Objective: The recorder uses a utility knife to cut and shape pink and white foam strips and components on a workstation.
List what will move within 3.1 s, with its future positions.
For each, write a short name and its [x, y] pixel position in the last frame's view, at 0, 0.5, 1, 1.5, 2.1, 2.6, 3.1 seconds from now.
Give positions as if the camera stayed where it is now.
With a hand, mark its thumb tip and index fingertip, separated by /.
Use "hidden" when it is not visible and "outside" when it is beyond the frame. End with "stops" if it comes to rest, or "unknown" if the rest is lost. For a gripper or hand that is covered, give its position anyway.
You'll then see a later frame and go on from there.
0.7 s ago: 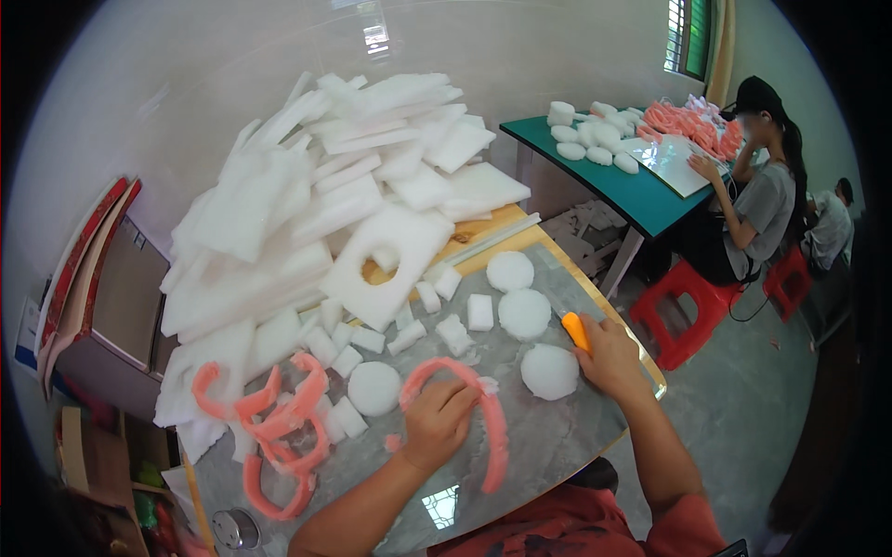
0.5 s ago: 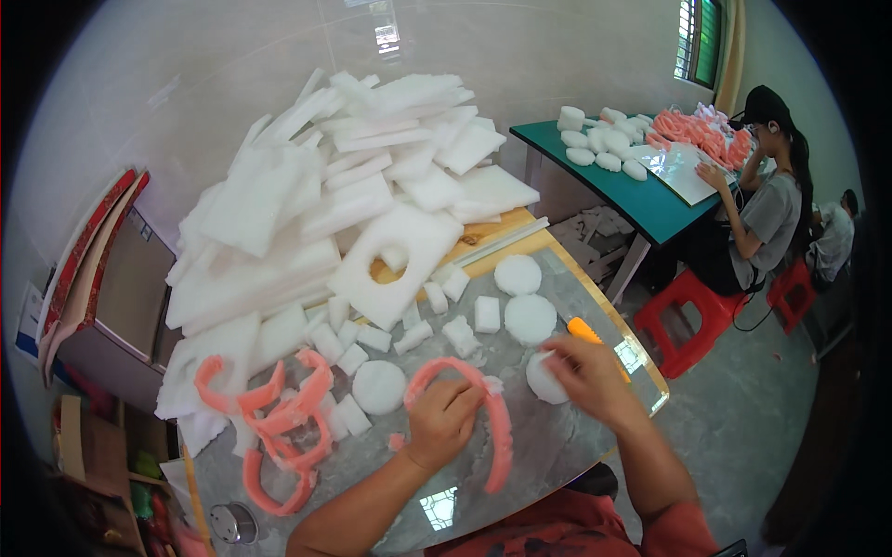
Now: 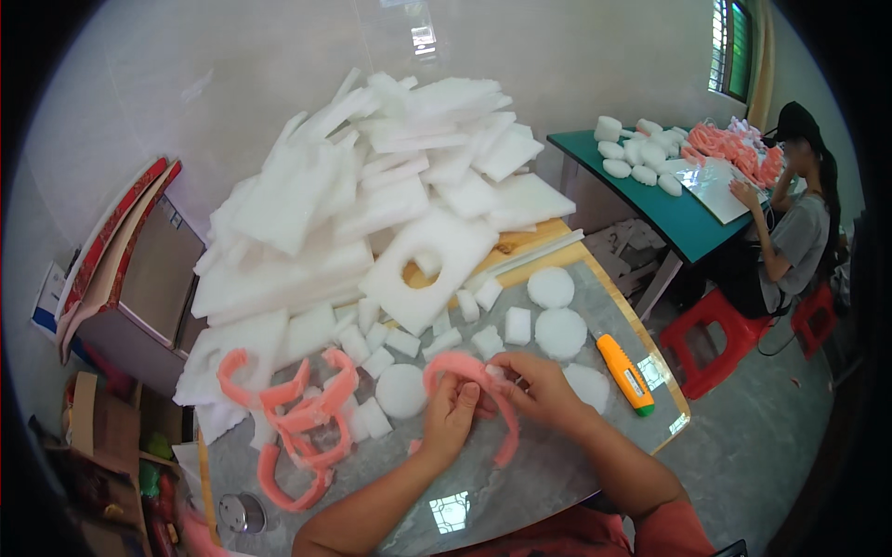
curved pink foam strip: [482, 376] [485, 394] [488, 394] [486, 397] [479, 392] [495, 398] [482, 396]
small white foam scrap: [496, 373] [497, 384] [495, 383] [498, 385] [498, 387] [509, 387] [526, 365]
left hand: [473, 384]/[477, 379] [485, 393]/[497, 392] [504, 400]/[504, 399] [492, 403]/[498, 401] [485, 413]/[495, 411] [505, 396]/[517, 407] [496, 394]/[507, 395]
right hand: [495, 384]/[493, 363] [504, 385]/[491, 379] [503, 386]/[492, 376] [505, 382]/[489, 385] [501, 389]/[490, 384] [506, 387]/[501, 383] [537, 352]/[521, 362]

